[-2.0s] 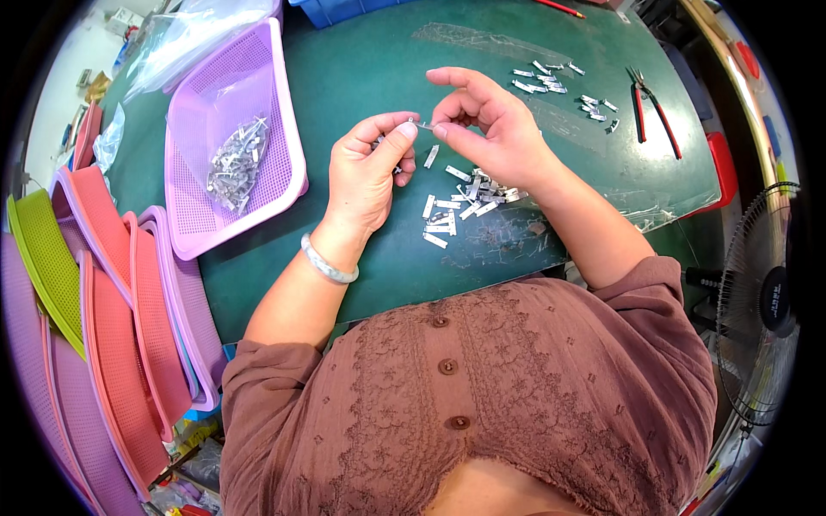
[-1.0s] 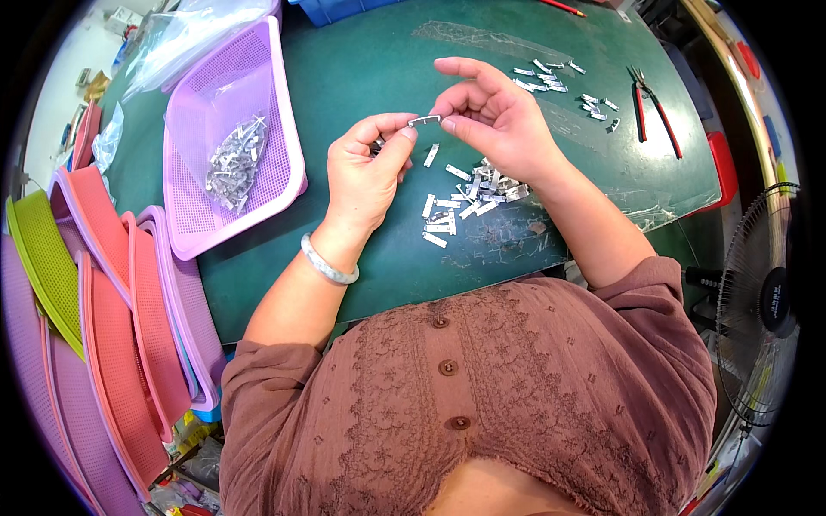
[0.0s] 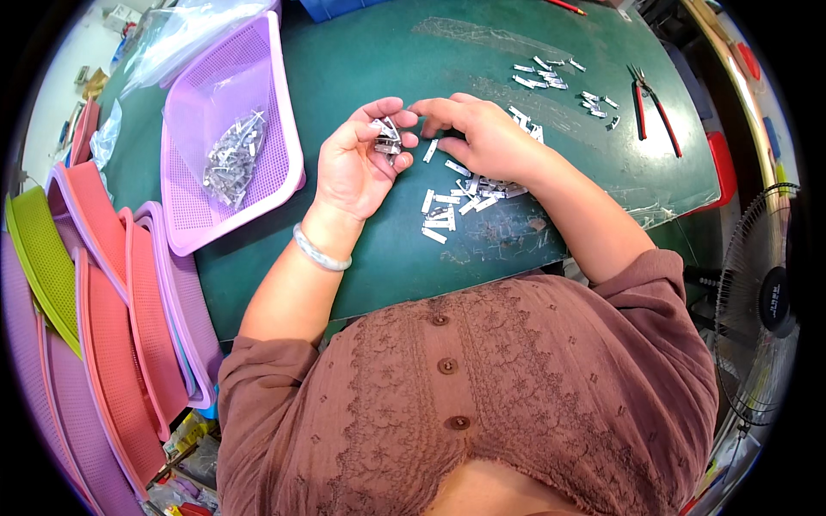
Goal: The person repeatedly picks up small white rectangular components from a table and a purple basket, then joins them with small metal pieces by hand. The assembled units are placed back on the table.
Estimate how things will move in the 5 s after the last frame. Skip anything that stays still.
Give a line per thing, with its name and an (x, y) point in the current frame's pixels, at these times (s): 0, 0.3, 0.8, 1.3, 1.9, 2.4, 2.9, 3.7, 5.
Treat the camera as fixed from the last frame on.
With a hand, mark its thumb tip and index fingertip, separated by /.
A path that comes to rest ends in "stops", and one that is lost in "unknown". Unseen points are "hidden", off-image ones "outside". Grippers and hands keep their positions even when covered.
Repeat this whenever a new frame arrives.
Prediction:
small silver metal clip: (430, 151) (424, 139) (427, 125) (425, 116) (426, 120) (387, 133) hidden hidden hidden
small silver metal clip: (458, 169) (458, 169) (458, 169) (458, 169) (458, 169) (458, 169) (449, 159) (433, 126) (430, 116)
handful of silver metal clips: (387, 138) (385, 156) (397, 164) (390, 147) (386, 135) (390, 143) (392, 145) (382, 140) (380, 140)
left hand: (375, 116)/(395, 106) (391, 119)/(401, 117) (411, 127)/(420, 125) (408, 125)/(416, 116) (413, 129)/(417, 112) (383, 112)/(398, 110) (430, 147)/(427, 142) (421, 126)/(423, 124) (416, 127)/(419, 114)
right hand: (445, 139)/(417, 111) (443, 136)/(421, 99) (444, 122)/(428, 77) (447, 119)/(437, 67) (448, 120)/(439, 60) (458, 150)/(429, 106) (463, 142)/(431, 105) (449, 125)/(434, 71) (453, 120)/(443, 56)

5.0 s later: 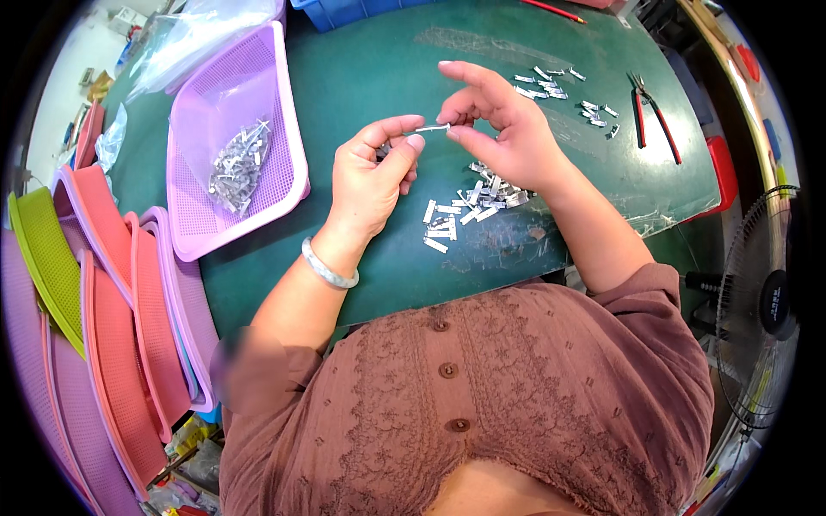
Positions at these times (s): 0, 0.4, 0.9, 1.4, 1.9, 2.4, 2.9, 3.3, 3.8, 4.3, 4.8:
handful of silver metal clips: (383, 151) (381, 148) (403, 155) hidden hidden hidden hidden hidden hidden hidden hidden
left hand: (418, 138)/(422, 126) (414, 137)/(420, 126) (407, 125)/(420, 124) (229, 37)/(238, 28) (223, 96)/(230, 98) (235, 113)/(245, 111) (383, 194)/(391, 175) (413, 216)/(423, 196) (410, 205)/(414, 193) (410, 214)/(411, 192) (423, 220)/(416, 206)
right hand: (454, 132)/(445, 68) (462, 124)/(445, 71) (552, 101)/(548, 71) (562, 121)/(559, 103) (574, 128)/(570, 121) (553, 150)/(546, 124) (452, 209)/(419, 185) (457, 186)/(428, 166) (453, 202)/(424, 181) (452, 208)/(419, 192) (443, 208)/(407, 178)

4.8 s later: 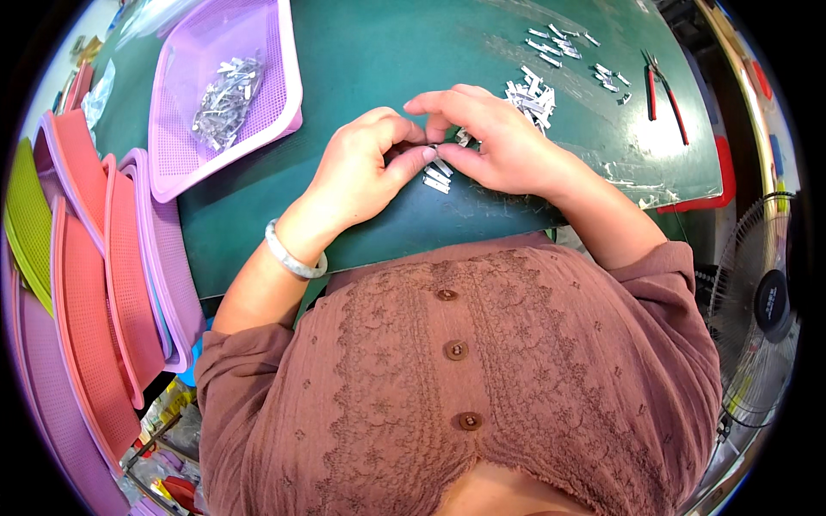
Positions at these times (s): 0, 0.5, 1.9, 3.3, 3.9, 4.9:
small silver metal clip: (423, 143) (389, 162) hidden hidden hidden hidden
small silver metal clip: hidden (421, 140) (433, 116) (413, 106) hidden hidden
left hand: (425, 157)/(418, 143) (374, 169)/(368, 161) (420, 120)/(421, 123) (400, 113)/(408, 108) (393, 120)/(400, 115) (407, 121)/(414, 123)
right hand: (448, 147)/(412, 109) (439, 143)/(405, 115) (451, 113)/(433, 69) (452, 133)/(425, 85) (444, 136)/(412, 103) (442, 119)/(423, 70)

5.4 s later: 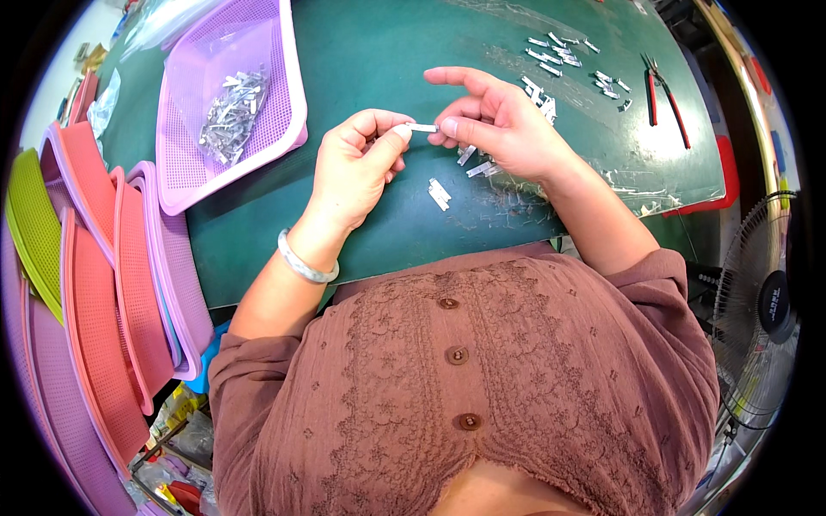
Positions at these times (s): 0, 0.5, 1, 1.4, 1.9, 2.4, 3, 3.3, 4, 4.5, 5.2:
small silver metal clip: (422, 128) (427, 123) (422, 128) (385, 132) hidden hidden hidden hidden hidden hidden hidden
small silver metal clip: (440, 191) (440, 191) (440, 191) (440, 191) (436, 137) (427, 134) (428, 135) (433, 131) (425, 134) (371, 139) hidden
small silver metal clip: (438, 199) (438, 199) (438, 199) (438, 199) (438, 199) (438, 199) (438, 199) (438, 199) (438, 199) (438, 199) (425, 147)
handful of silver metal clips: hidden (382, 139) (381, 139) (379, 144) (403, 181) (394, 169) (394, 169) (392, 174) (381, 142) (373, 146) (385, 167)
left hand: (407, 129)/(414, 127) (414, 134)/(418, 121) (412, 135)/(414, 124) (369, 125)/(380, 117) (420, 142)/(430, 150) (405, 128)/(418, 150) (410, 129)/(420, 152) (419, 136)/(423, 145) (408, 138)/(410, 136) (359, 122)/(371, 118) (401, 137)/(410, 136)
right hand: (447, 124)/(429, 83) (449, 129)/(436, 66) (449, 132)/(436, 63) (452, 194)/(413, 160) (445, 151)/(424, 94) (447, 132)/(431, 92) (448, 133)/(431, 90) (450, 138)/(434, 84) (451, 140)/(433, 80) (441, 180)/(403, 170) (448, 143)/(424, 108)

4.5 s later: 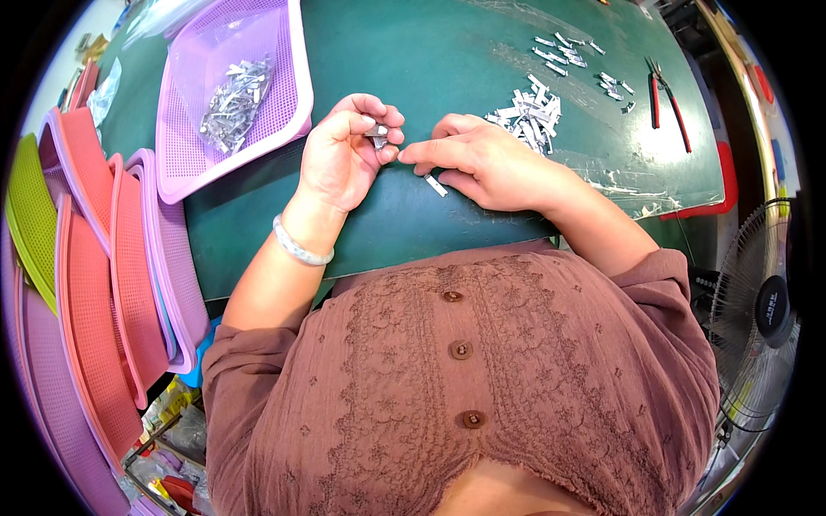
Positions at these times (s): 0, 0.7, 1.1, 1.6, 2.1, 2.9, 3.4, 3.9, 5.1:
small silver metal clip: (436, 186) (434, 139) (438, 132) (438, 130) (434, 127) (439, 125) (437, 121) (437, 121) (442, 108)
handful of silver metal clips: (378, 138) (390, 160) (387, 154) (384, 146) (381, 138) (384, 137) hidden hidden hidden
left hand: (365, 113)/(377, 110) (407, 130)/(416, 129) (420, 132)/(425, 132) (420, 129)/(425, 130) (419, 127)/(423, 122) (421, 128)/(425, 117) (414, 127)/(423, 116) unknown
right hand: (446, 175)/(409, 163) (454, 137)/(432, 101) (454, 128)/(438, 92) (457, 124)/(441, 87) (452, 133)/(437, 86) (455, 132)/(442, 77) (454, 129)/(446, 78) (456, 129)/(445, 77) (461, 102)/(443, 74)

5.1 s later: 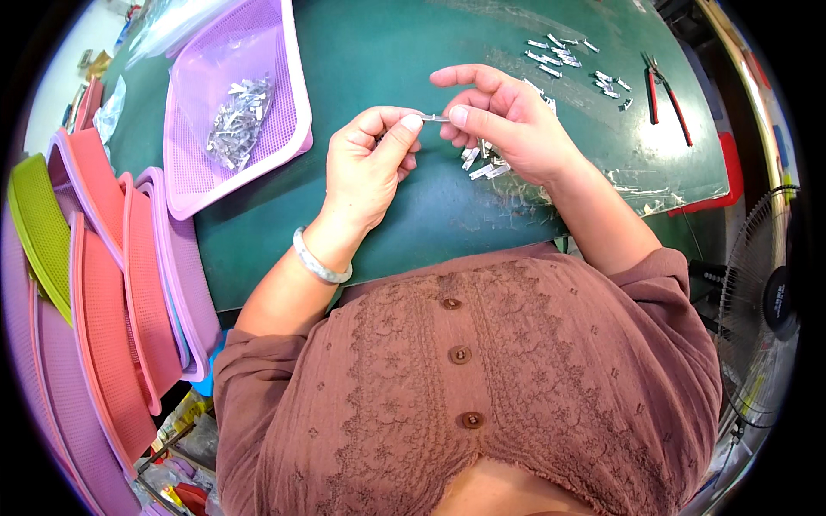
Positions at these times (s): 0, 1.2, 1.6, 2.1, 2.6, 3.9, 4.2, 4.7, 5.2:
small silver metal clip: (435, 119) (444, 102) (447, 95) (453, 94) (452, 98) (462, 86) (458, 88) (455, 93) hidden
handful of silver metal clips: hidden hidden hidden (388, 123) hidden hidden (381, 117) (395, 124) (407, 130)
left hand: (413, 119)/(420, 120) (425, 103)/(430, 108) (429, 99)/(432, 102) (429, 106)/(434, 100) unknown
right hand: (453, 112)/(435, 85) (467, 101)/(453, 61) (471, 98)/(457, 55) (478, 103)/(462, 54) (477, 103)/(458, 63) (488, 90)/(476, 51) (493, 97)/(473, 58) (478, 103)/(460, 58) (488, 148)/(455, 109)

